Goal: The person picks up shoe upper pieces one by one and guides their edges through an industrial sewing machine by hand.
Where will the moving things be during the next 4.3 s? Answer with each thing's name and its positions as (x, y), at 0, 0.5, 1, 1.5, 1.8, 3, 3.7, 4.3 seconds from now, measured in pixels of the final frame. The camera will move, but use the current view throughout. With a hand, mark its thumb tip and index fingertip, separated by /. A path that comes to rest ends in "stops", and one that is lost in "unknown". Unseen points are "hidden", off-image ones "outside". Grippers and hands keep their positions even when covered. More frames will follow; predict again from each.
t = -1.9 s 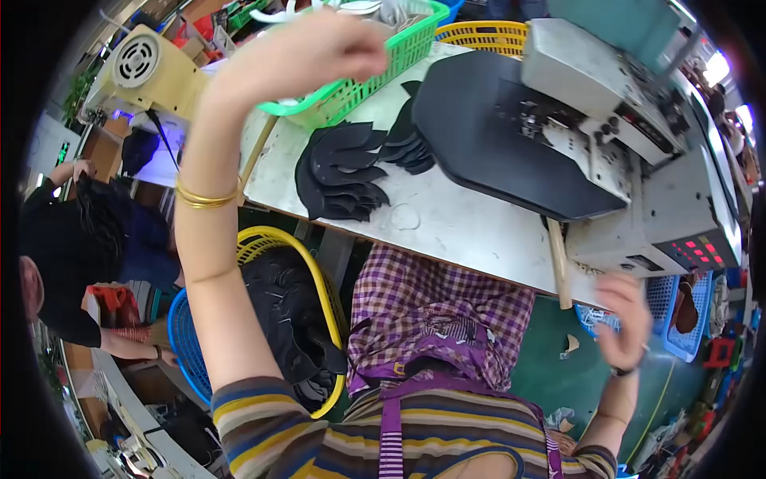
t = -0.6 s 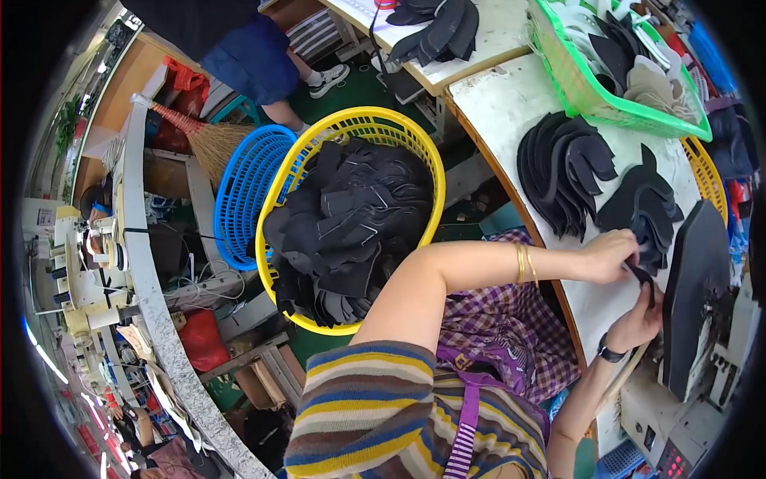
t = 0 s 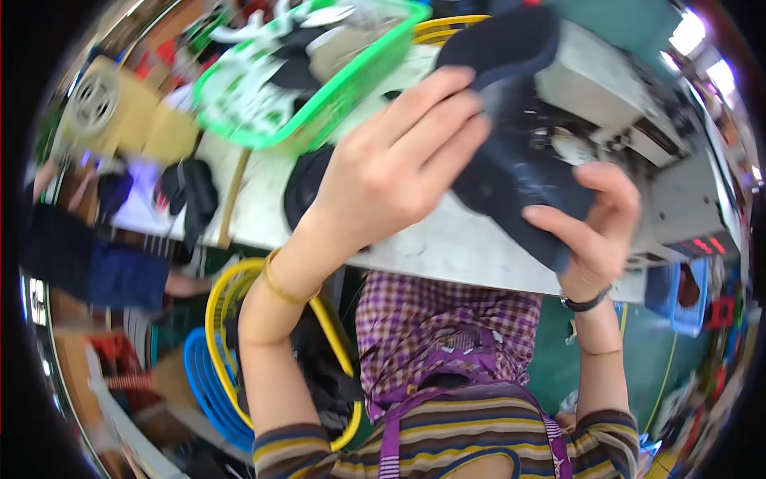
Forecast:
black curved shoe upper piece: (485, 150) (512, 247) (523, 189) (529, 185) (524, 188) (514, 178) (539, 162) (537, 149)
left hand: (440, 150)/(473, 119) (474, 257)/(520, 232) (520, 223)/(526, 166) (525, 215)/(528, 163) (511, 196)/(533, 155) (505, 174)/(530, 140) (523, 181)/(532, 130) (515, 144)/(518, 116)
right hand: (541, 224)/(528, 210) (546, 208)/(545, 162) (563, 199)/(561, 155) (561, 181)/(550, 143) (562, 178)/(552, 141) (563, 177)/(554, 142) (587, 193)/(581, 162) (592, 206)/(580, 173)

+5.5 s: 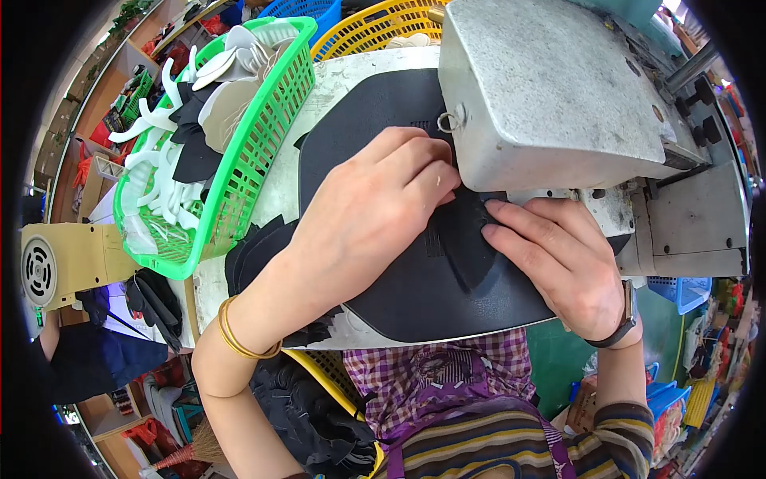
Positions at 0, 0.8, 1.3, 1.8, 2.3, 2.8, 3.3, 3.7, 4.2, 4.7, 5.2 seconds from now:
black curved shoe upper piece: (461, 210) (447, 159) (438, 138) (367, 124) (343, 180) (239, 263) hidden hidden hidden hidden hidden
black curved shoe upper piece: hidden hidden hidden hidden hidden (313, 221) (309, 254) (319, 295) (375, 346) (379, 372) (387, 440)
left hand: (442, 214)/(444, 169) (427, 221)/(441, 194) (434, 227)/(447, 192) (468, 268)/(438, 172) (329, 137)/(316, 159) (242, 278)/(221, 291) (310, 236)/(319, 244) (347, 334)/(353, 311) (392, 358)/(395, 339) (367, 383)/(400, 355) (378, 434)/(438, 454)
right hand: (528, 272)/(501, 228) (523, 271)/(494, 213) (526, 271)/(497, 213) (527, 275)/(496, 219) (476, 308)/(449, 255) (352, 269)/(345, 244) (363, 308)/(337, 265) (434, 370)/(380, 309) (401, 459)/(403, 337) (458, 399)/(431, 315) (475, 334)/(481, 321)

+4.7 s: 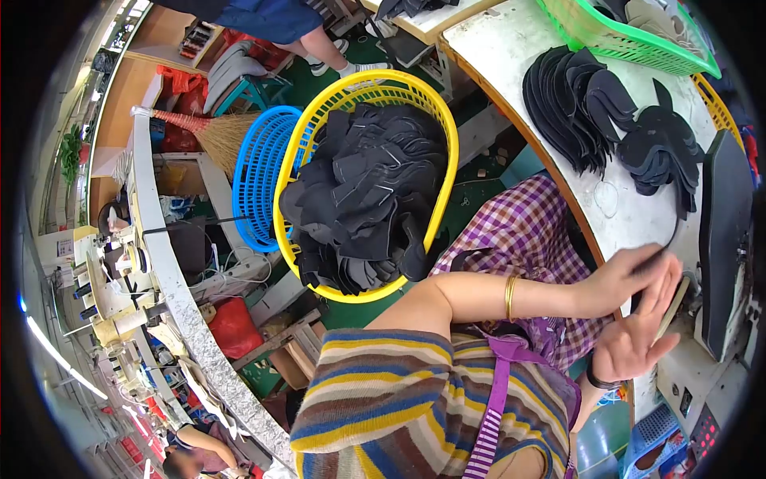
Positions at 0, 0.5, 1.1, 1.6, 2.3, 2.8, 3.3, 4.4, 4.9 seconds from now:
black curved shoe upper piece: (652, 260) (703, 311) (722, 296) (723, 283) (724, 277) (725, 267) (722, 278) (739, 269) (740, 267)
left hand: (663, 258)/(663, 268) (729, 300)/(693, 354) (705, 297)/(733, 281) (709, 273)/(733, 265) (715, 275)/(736, 263) (722, 264)/(741, 254) (719, 268)/(743, 254) (739, 249)/(751, 240) (737, 248)/(748, 238)
right hand: (672, 335)/(667, 271) (706, 310)/(749, 303) (723, 314)/(738, 294) (724, 304)/(742, 281) (720, 310)/(739, 282) (721, 308)/(739, 278) (721, 309)/(740, 278) (721, 328)/(737, 309) (726, 322)/(742, 300)

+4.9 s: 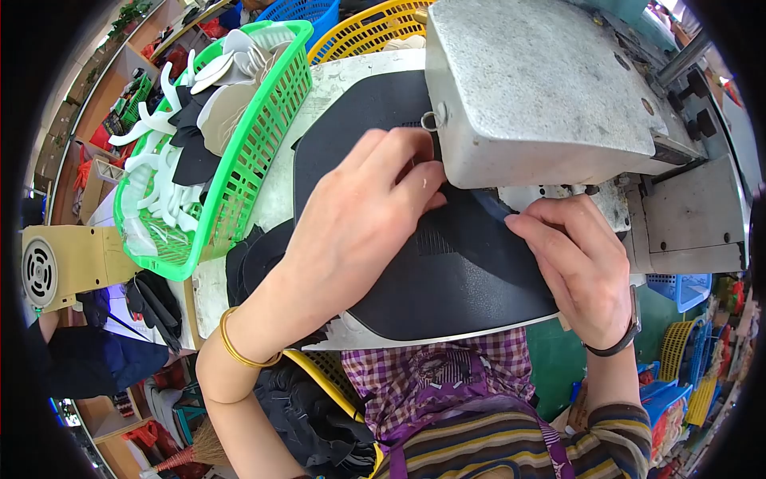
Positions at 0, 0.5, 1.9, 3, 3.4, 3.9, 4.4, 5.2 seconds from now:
black curved shoe upper piece: (464, 213) (460, 208) (373, 132) (248, 258) hidden hidden hidden hidden
black curved shoe upper piece: hidden hidden hidden (318, 226) (305, 336) (432, 307) (432, 287) (428, 277)
left hand: (431, 213)/(430, 170) (432, 218)/(433, 172) (459, 287)/(426, 187) (263, 274)/(241, 272) (301, 301)/(305, 266) (393, 326)/(419, 292) (404, 280)/(440, 235) (418, 284)/(449, 233)
right hand: (539, 255)/(520, 220) (527, 255)/(506, 220) (513, 257)/(487, 207) (336, 247)/(334, 235) (380, 410)/(346, 410) (508, 284)/(490, 257) (512, 246)/(478, 207) (517, 247)/(485, 201)

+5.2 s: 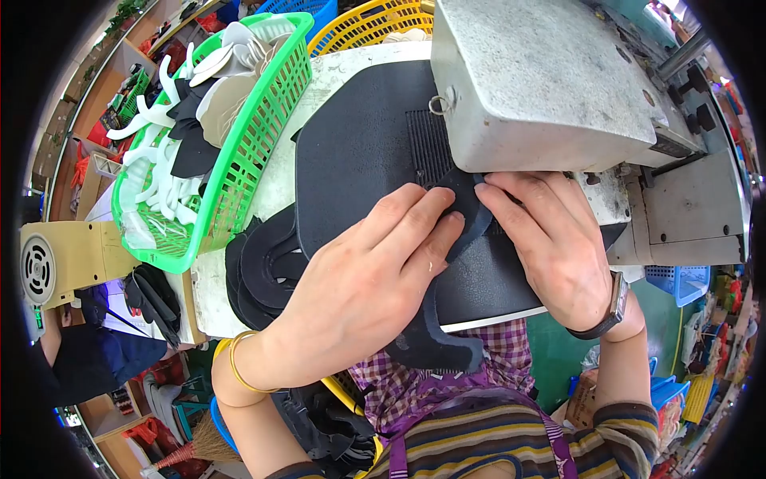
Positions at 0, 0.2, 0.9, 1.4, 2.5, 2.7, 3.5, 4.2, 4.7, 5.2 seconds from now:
black curved shoe upper piece: (431, 266) (426, 271) (464, 263) (473, 216) (466, 203) (464, 202) (439, 148) (367, 126) (350, 174) (245, 245)
left hand: (422, 272)/(453, 220) (420, 262)/(451, 208) (431, 265)/(451, 199) (442, 228)/(445, 170) (429, 206)/(437, 164) (429, 210)/(438, 165) (432, 221)/(437, 181) (471, 274)/(436, 162) (329, 133)/(307, 109) (242, 254)/(218, 233)
right hand: (520, 235)/(488, 188) (514, 237)/(493, 190) (525, 238)/(501, 194) (552, 243)/(538, 212) (527, 253)/(510, 212) (527, 261)/(506, 217) (517, 248)/(495, 210) (519, 251)/(498, 213) (464, 316)/(448, 274) (338, 233)/(327, 220)

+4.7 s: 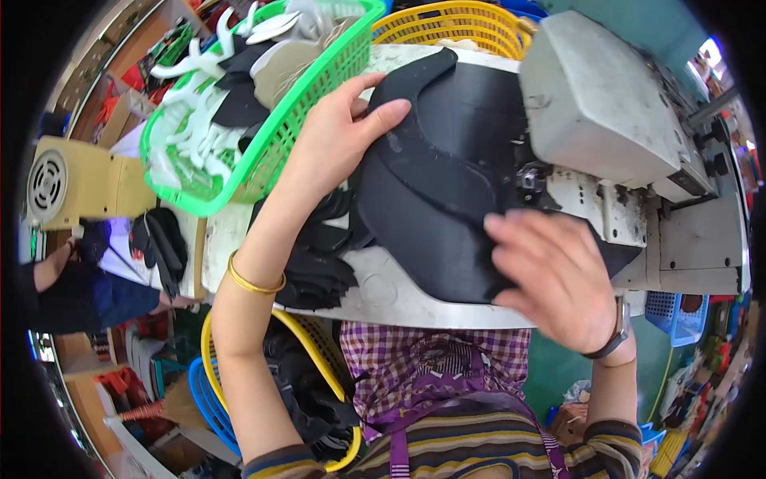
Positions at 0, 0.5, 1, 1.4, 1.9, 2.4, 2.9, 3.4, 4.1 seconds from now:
black curved shoe upper piece: (409, 153) (281, 203) hidden hidden hidden hidden hidden hidden hidden
black curved shoe upper piece: hidden (363, 177) (315, 281) (491, 259) (495, 255) (500, 252) (484, 248) (490, 259) (529, 216)
left hand: (404, 109)/(379, 84) (275, 211)/(256, 184) (328, 283)/(338, 218) (457, 294)/(491, 247) (480, 256)/(510, 207) (481, 280)/(512, 215) (465, 262)/(505, 206) (476, 254)/(510, 189) (510, 239)/(514, 171)
right hand: (500, 300)/(500, 253) (374, 212)/(367, 196) (410, 413)/(381, 384) (549, 268)/(544, 232) (548, 238)/(539, 193) (557, 234)/(542, 188) (551, 238)/(542, 188) (552, 238)/(541, 190) (578, 289)/(588, 234)

